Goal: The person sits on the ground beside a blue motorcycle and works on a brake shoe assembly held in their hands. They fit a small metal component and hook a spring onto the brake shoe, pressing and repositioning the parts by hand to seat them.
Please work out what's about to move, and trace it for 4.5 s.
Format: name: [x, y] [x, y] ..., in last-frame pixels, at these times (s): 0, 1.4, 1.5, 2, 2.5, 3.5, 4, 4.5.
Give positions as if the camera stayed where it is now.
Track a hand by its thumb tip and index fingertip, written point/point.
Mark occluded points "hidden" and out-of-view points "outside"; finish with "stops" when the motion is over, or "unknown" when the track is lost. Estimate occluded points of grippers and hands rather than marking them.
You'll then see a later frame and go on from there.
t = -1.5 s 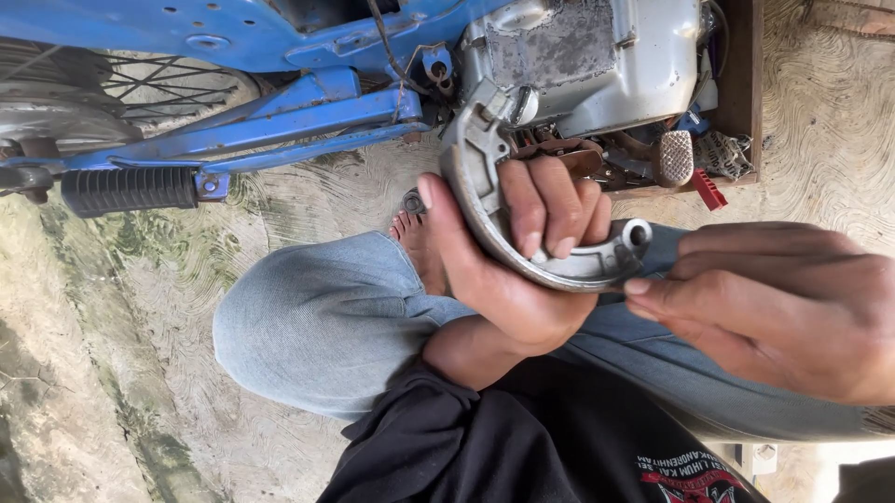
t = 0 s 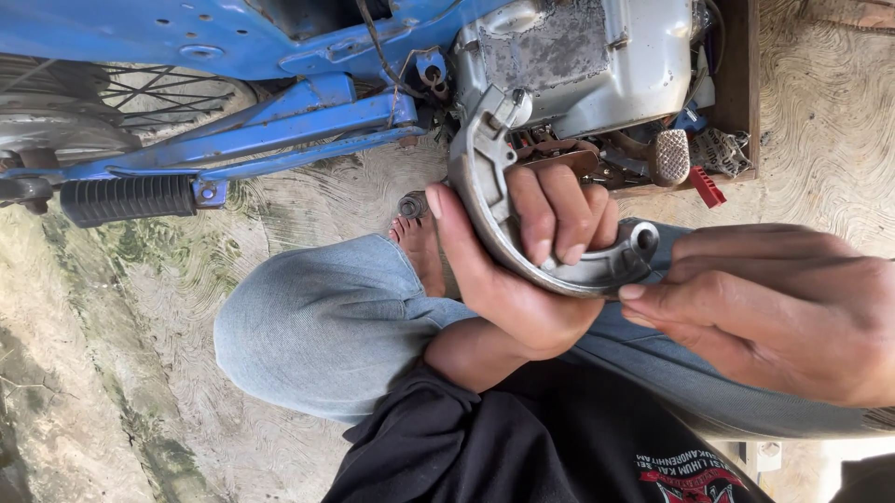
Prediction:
curved metal brake shoe: [520, 235] [525, 227] [520, 225] [537, 223] [539, 222] [539, 217] [604, 188] [651, 224]
small thin metal piece: [611, 298] [617, 292] [619, 291] [620, 285] [608, 282] [612, 277] [627, 281] [644, 285]
left hand: [430, 187]/[524, 255] [445, 182]/[540, 244] [436, 179]/[532, 243] [460, 182]/[551, 238] [467, 196]/[559, 241] [460, 189]/[558, 238] [561, 121]/[647, 116] [646, 132]/[701, 204]
right hand: [634, 304]/[656, 301] [637, 303]/[653, 292] [641, 302]/[655, 290] [645, 293]/[662, 286] [633, 295]/[646, 277] [634, 291]/[652, 274] [649, 278]/[657, 257] [657, 291]/[664, 266]

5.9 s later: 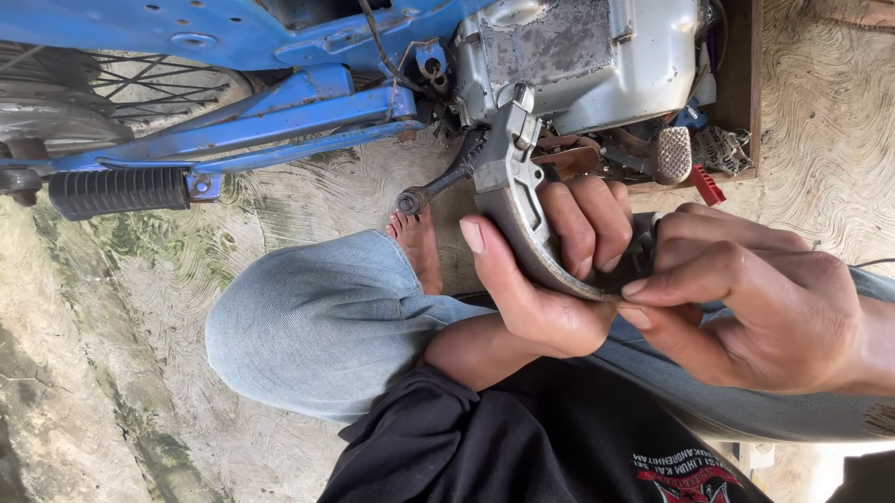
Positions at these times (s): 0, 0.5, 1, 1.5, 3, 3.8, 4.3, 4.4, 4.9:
curved metal brake shoe: [537, 224] [535, 222] [548, 229] [534, 221] [535, 218] [642, 222] [652, 229] [650, 226] [645, 220]
small thin metal piece: [613, 299] [608, 295] [612, 298] [616, 289] [611, 287] [641, 292] [642, 283] [638, 281] [635, 274]
left hand: [466, 229]/[571, 269] [460, 223]/[565, 266] [479, 231]/[583, 267] [461, 206]/[562, 261] [470, 198]/[565, 253] [614, 138]/[701, 171] [631, 146]/[642, 257] [624, 143]/[635, 252] [625, 138]/[646, 231]
right hand: [625, 306]/[657, 293] [622, 306]/[649, 295] [625, 310]/[663, 305] [630, 298]/[659, 288] [625, 300]/[660, 286] [663, 305]/[672, 273] [654, 287]/[670, 263] [649, 280]/[664, 259] [654, 280]/[661, 255]

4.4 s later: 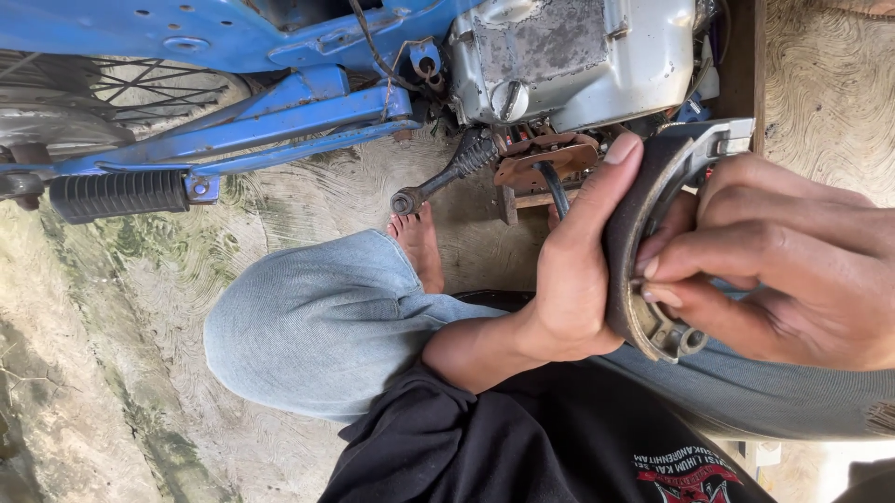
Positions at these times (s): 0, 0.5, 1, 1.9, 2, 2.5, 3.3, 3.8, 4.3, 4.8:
curved metal brake shoe: [649, 228] [644, 222] [651, 239] [651, 245] [650, 244] [649, 247] [639, 228] [633, 225] [540, 199] [521, 236]
small thin metal piece: [638, 282] [635, 276] [645, 274] [652, 269] [650, 274] [651, 279] [634, 243] [625, 242] [589, 279] [602, 291]
left hand: [623, 144]/[634, 254] [624, 138]/[645, 233] [671, 141]/[679, 227] [669, 145]/[683, 228] [666, 147]/[684, 227] [674, 147]/[681, 231] [646, 130]/[673, 200] [631, 130]/[654, 213] [478, 204]/[575, 243] [459, 264]/[569, 266]
right hand: [650, 282]/[665, 260] [654, 281]/[661, 256] [673, 279]/[658, 263] [661, 277]/[665, 254] [669, 279]/[658, 261] [668, 285]/[665, 266] [659, 238]/[658, 223] [647, 246]/[649, 222] [609, 287]/[633, 273] [615, 298]/[644, 278]

